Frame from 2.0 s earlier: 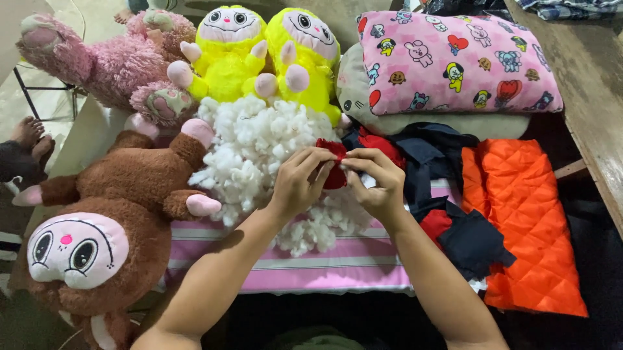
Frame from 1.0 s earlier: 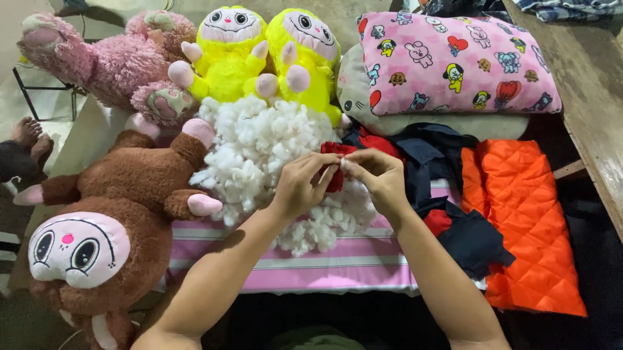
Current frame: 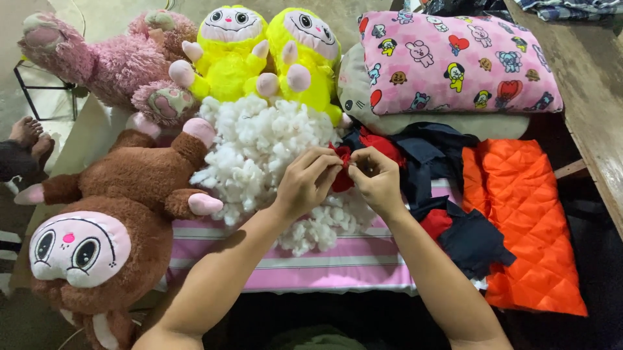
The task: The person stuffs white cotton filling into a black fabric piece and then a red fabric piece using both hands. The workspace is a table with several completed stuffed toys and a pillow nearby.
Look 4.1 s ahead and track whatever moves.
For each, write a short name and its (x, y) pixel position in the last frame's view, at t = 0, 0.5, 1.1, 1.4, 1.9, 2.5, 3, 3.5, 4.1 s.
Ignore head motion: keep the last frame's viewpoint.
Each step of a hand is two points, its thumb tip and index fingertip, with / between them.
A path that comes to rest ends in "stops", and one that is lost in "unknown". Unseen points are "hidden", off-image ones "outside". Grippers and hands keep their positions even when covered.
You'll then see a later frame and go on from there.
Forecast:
small red fabric piece: (342, 167) (339, 151) (338, 158) (338, 162) (327, 157) (330, 159) (335, 162) (336, 170) (336, 164)
small wad of white cotton: (353, 175) (358, 185) (364, 183) (366, 182) (357, 177) (346, 170) (341, 165) (346, 166) (340, 165)
left hand: (338, 163)/(340, 163) (334, 156)/(338, 160) (337, 161)/(338, 166) (340, 164)/(341, 166) (325, 149)/(328, 151) (327, 151)/(332, 152) (334, 159)/(337, 160) (338, 161)/(343, 164) (335, 158)/(339, 159)
right hand: (351, 170)/(350, 163) (337, 174)/(334, 170) (345, 167)/(342, 172) (345, 168)/(344, 167) (344, 174)/(339, 169) (337, 174)/(336, 166) (340, 166)/(341, 167) (348, 169)/(346, 157) (345, 168)/(339, 166)

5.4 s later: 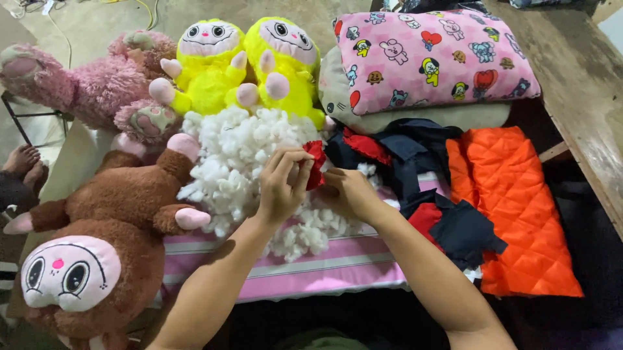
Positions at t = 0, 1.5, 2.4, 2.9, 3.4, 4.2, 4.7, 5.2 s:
small red fabric piece: (314, 163) (324, 169) (328, 175) (327, 173) (321, 170) (322, 171) (328, 176) (327, 180)
left hand: (310, 157)/(313, 157) (323, 167)/(326, 167) (325, 171)/(329, 172) (322, 168)/(327, 168) (317, 162)/(321, 163) (317, 164)/(322, 167) (325, 170)/(328, 173) (324, 169)/(327, 171)
right hand: (318, 192)/(331, 190) (338, 169)/(338, 158) (334, 173)/(337, 172) (331, 174)/(332, 168) (332, 177)/(325, 165) (329, 171)/(322, 176) (336, 170)/(341, 163) (331, 173)/(326, 167)

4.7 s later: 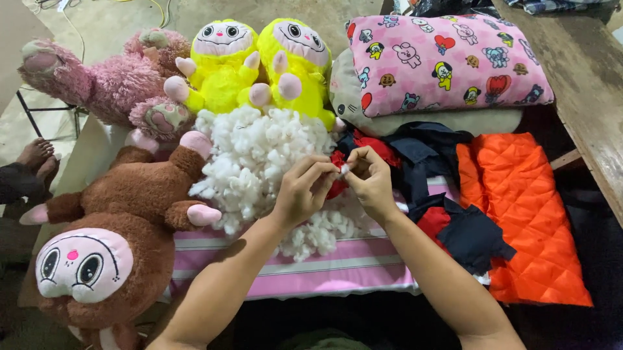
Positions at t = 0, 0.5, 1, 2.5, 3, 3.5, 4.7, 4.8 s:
left hand: (334, 169)/(337, 172) (333, 168)/(336, 171) (329, 162)/(332, 163) (321, 158)/(324, 159) (323, 158)/(326, 158) (329, 163)/(332, 163) stops
right hand: (344, 170)/(349, 163) (339, 172)/(334, 167) (337, 174)/(333, 171) (327, 189)/(340, 186) (350, 165)/(359, 159) (342, 172)/(340, 170) stops

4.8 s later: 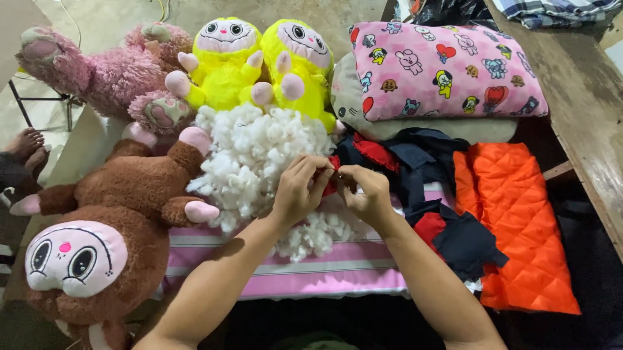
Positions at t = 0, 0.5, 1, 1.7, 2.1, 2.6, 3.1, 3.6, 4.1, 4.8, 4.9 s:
small red fabric piece: (332, 176) (328, 172) (328, 176) (329, 179) (319, 169) (322, 172) (322, 173) (324, 173) (324, 173) (330, 178) (330, 178)
left hand: (330, 166)/(333, 169) (326, 163)/(330, 166) (328, 166)/(330, 169) (325, 164)/(328, 168) (310, 156)/(314, 158) (314, 159)/(318, 160) (315, 160)/(318, 162) (316, 161)/(320, 163) (317, 162)/(321, 163) (325, 165)/(327, 167) (327, 166)/(329, 168)
right hand: (340, 176)/(332, 172) (335, 184)/(324, 170) (340, 181)/(325, 177) (335, 185)/(328, 176) (326, 185)/(330, 166) (328, 185)/(334, 187) (326, 193)/(335, 198) (320, 193)/(328, 193) (339, 170)/(332, 167) (342, 166)/(341, 162) (338, 169)/(335, 165)

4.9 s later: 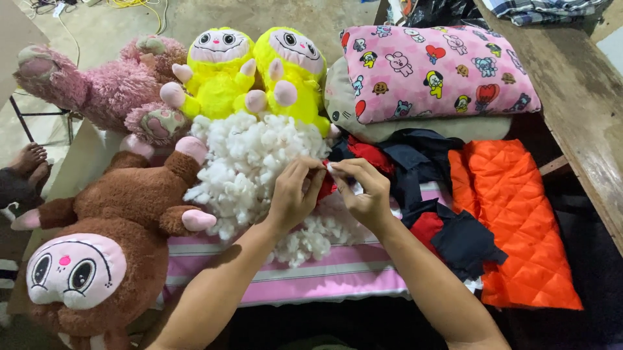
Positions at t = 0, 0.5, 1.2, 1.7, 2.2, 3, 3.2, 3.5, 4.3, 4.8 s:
left hand: (322, 168)/(324, 169) (323, 167)/(323, 169) (324, 166)/(326, 168) (324, 170)/(327, 172) (324, 170)/(327, 172) (319, 165)/(321, 167) (325, 170)/(325, 171) (343, 191)/(334, 163) (334, 172)/(331, 167) (335, 176)/(323, 172)
right hand: (333, 170)/(330, 167) (329, 174)/(326, 171) (332, 180)/(329, 175) (330, 177)/(333, 164) (332, 179)/(330, 178) (322, 195)/(325, 172) (321, 194)/(329, 180) (333, 197)/(331, 178) (323, 182)/(333, 160) (331, 176)/(334, 166)

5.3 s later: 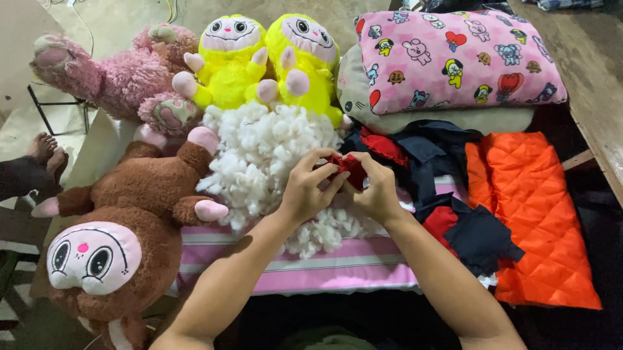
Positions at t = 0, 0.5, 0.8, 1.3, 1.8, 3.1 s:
small red fabric piece: (349, 169) (370, 158) (377, 158) (373, 160) (365, 164) (355, 170)
left hand: (346, 171)/(339, 172) (334, 160)/(331, 157) (330, 187)/(335, 178) (329, 186)/(338, 167) (332, 159)/(336, 159) (319, 159)/(334, 168)
right hand: (338, 173)/(343, 161) (358, 158)/(363, 153) (369, 157)/(371, 147) (361, 162)/(365, 144) (351, 160)/(355, 153) (343, 174)/(343, 164)

